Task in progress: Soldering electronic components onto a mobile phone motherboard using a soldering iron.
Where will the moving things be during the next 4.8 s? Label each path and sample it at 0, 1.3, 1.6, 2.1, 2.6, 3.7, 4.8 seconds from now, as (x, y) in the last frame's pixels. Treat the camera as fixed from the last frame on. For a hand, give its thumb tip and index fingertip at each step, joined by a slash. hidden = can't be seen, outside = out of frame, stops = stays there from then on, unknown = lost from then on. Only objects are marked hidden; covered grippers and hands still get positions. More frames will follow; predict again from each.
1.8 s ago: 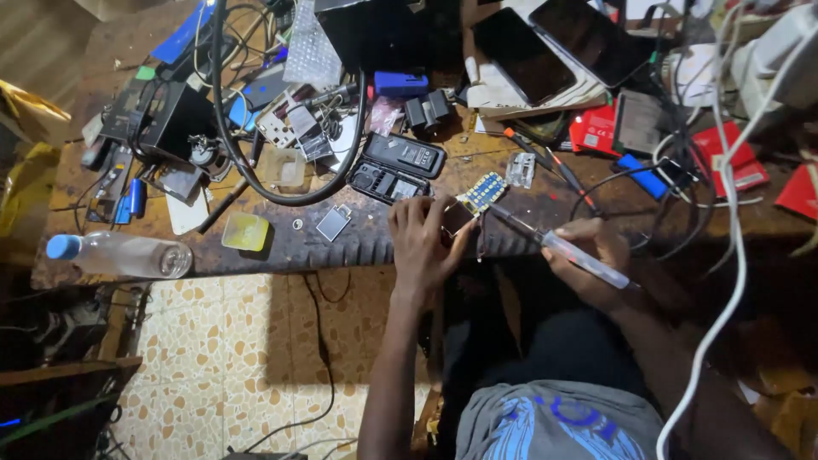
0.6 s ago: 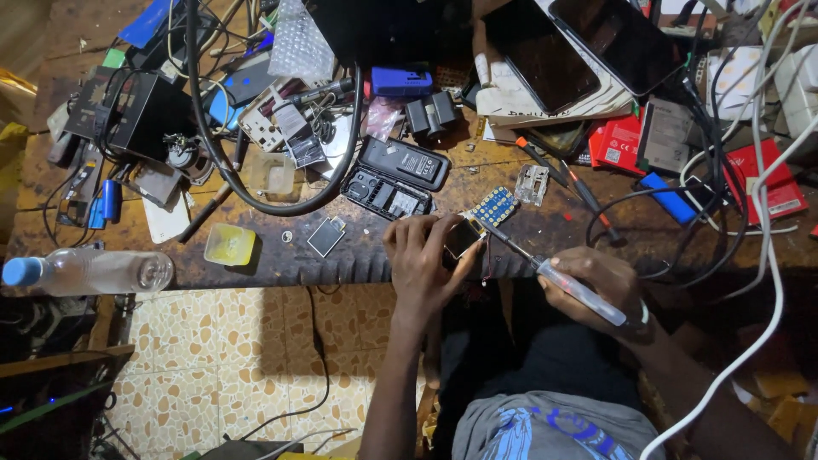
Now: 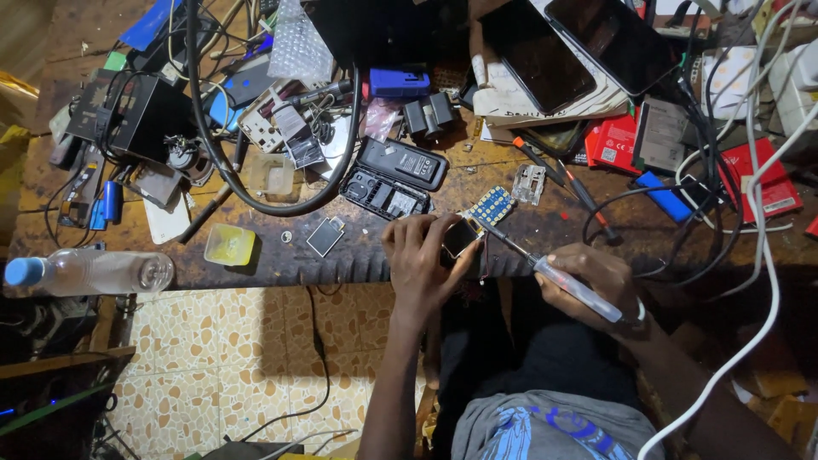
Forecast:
soldering iron with clear handle: (557, 277) (448, 408) (411, 446) outside (348, 448) (404, 406) (520, 342)
phone motherboard with blue keypad: (486, 211) (489, 238) stops
small coil of solder wire: (286, 236) (286, 236) (286, 236) (286, 236) (280, 246) (361, 274) (543, 266)
left hand: (478, 244)/(455, 218) (479, 433)/(485, 418) outside outside outside (416, 434)/(437, 431) (513, 363)/(520, 366)
right hand: (537, 279)/(547, 265) (507, 412)/(493, 389) (533, 384)/(526, 376) (305, 260)/(290, 249) (282, 249)/(279, 244) (356, 285)/(364, 276) (547, 267)/(553, 260)

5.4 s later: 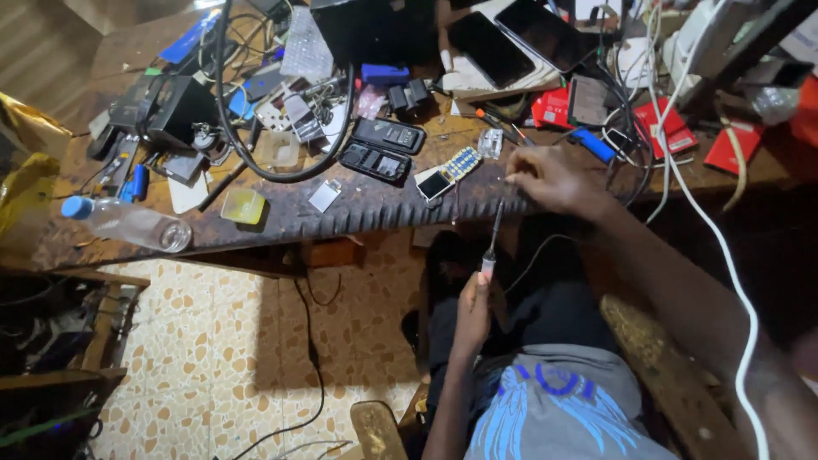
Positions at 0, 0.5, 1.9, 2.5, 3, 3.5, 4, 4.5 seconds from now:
soldering iron with clear handle: (488, 262) (489, 264) (483, 262) (485, 264) (474, 253) (553, 249) (538, 243) (510, 175)
small coil of solder wire: (509, 180) (499, 197) (503, 197) (504, 197) (501, 173) stops
left hand: (480, 275)/(491, 294) (480, 275)/(493, 299) (475, 280)/(483, 290) (483, 279)/(482, 288) (479, 276)/(491, 281) (573, 262)/(580, 258) (557, 267)/(549, 226) (360, 171)/(352, 161)
right hand: (511, 185)/(514, 182) (503, 191)/(503, 188) (505, 197)/(505, 193) (509, 192)/(507, 187) (516, 169)/(519, 162) (551, 317)/(539, 288) (565, 263)/(537, 268) (532, 191)/(520, 183)

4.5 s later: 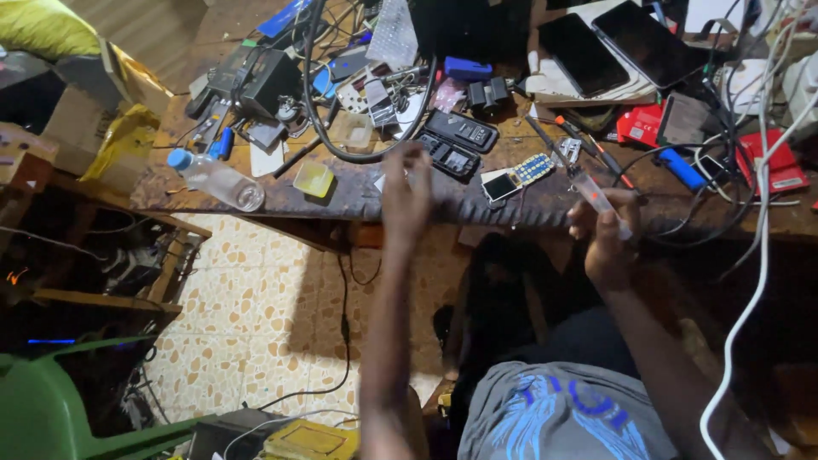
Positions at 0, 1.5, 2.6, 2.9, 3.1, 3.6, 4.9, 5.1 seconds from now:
soldering iron with clear handle: (588, 190) (578, 195) (599, 211) (591, 205) stops
left hand: (437, 164)/(431, 153) (296, 177)/(293, 176) (511, 173)/(503, 172) (509, 170)/(502, 171) (509, 168)/(502, 169) (510, 168)/(504, 168) (388, 155)/(388, 153) (354, 149)/(353, 150)
right hand: (610, 210)/(596, 200) (609, 206)/(591, 205) (587, 216)/(602, 196) (580, 210)/(594, 194) stops

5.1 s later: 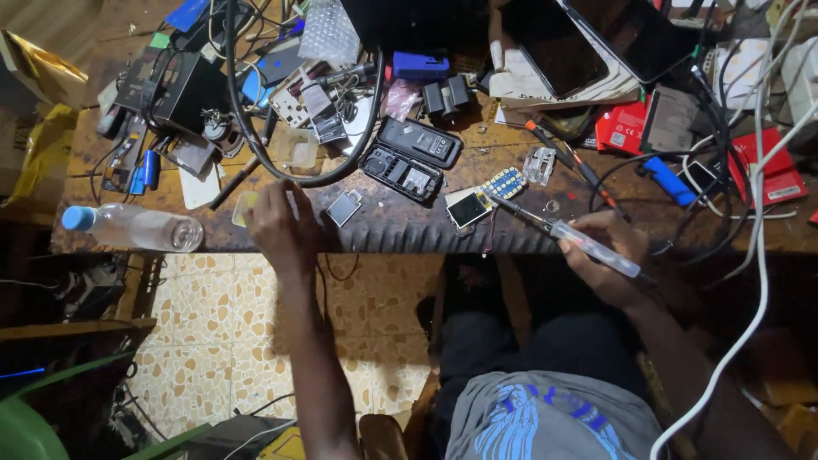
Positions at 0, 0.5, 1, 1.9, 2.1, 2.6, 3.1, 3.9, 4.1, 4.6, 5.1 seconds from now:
left hand: (294, 187)/(293, 188) (295, 186)/(291, 185) (384, 217)/(377, 201) (484, 224)/(465, 200) (485, 222)/(467, 195) (487, 220)/(468, 194) (487, 219)/(467, 194) (489, 218)/(467, 194) (489, 219)/(469, 195) (499, 222)/(479, 199) (497, 224)/(477, 198)

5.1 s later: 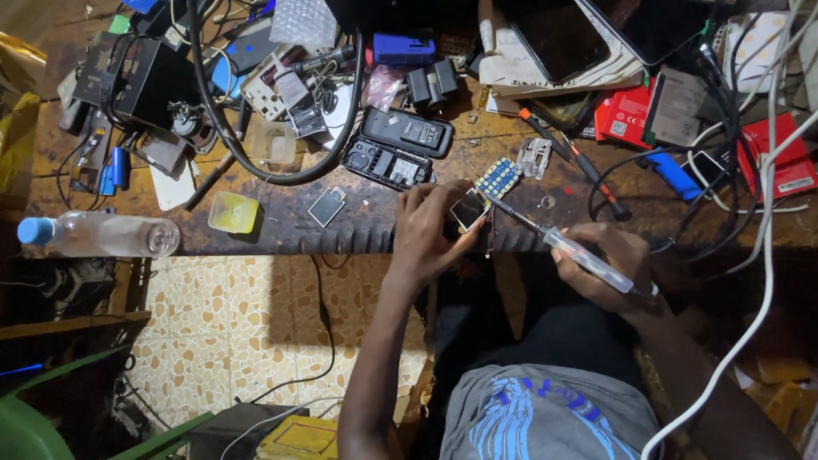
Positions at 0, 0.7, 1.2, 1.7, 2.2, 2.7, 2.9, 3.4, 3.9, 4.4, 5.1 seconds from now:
left hand: (484, 227)/(463, 200) (484, 226)/(470, 191) (484, 226)/(471, 184) (485, 225)/(468, 188) (487, 223)/(471, 183) (484, 223)/(467, 185) (483, 225)/(467, 186) (485, 224)/(467, 184) (487, 223)/(466, 193) (487, 222)/(469, 183) (485, 222)/(462, 193)

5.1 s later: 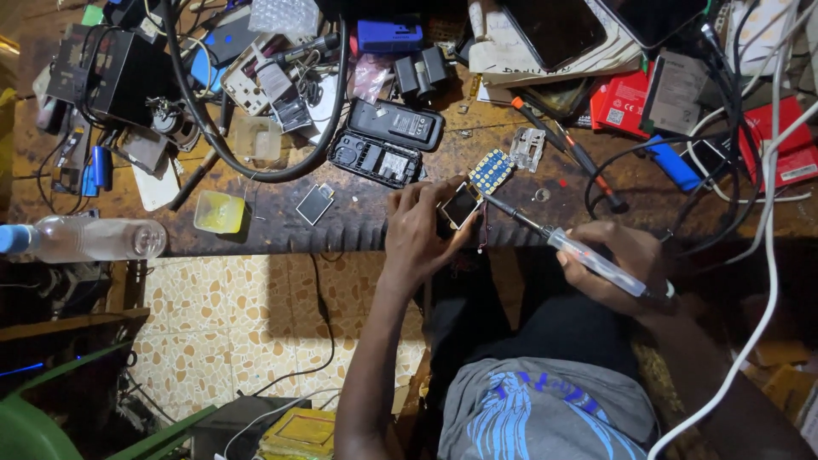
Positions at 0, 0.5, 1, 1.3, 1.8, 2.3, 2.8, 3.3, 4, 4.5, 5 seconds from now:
soldering iron with clear handle: (575, 250) (574, 250) (576, 250) (580, 246) (576, 243) (574, 242) (572, 241) (570, 239) stops
small phone LCD screen: (460, 204) (460, 205) (459, 206) (458, 207) (451, 214) (440, 217) stops
left hand: (475, 219)/(451, 190) (476, 220)/(449, 194) (475, 219)/(448, 197) (475, 219)/(448, 196) (466, 220)/(440, 201) (457, 224)/(427, 207) (452, 219)/(425, 204) (453, 218)/(424, 203) (452, 218)/(425, 204) stops
right hand: (563, 254)/(573, 238) (562, 253)/(572, 236) (561, 253)/(573, 237) (565, 250)/(576, 234) (566, 251)/(574, 232) (562, 250)/(572, 229) (559, 248)/(569, 227) (557, 247)/(565, 227) stops

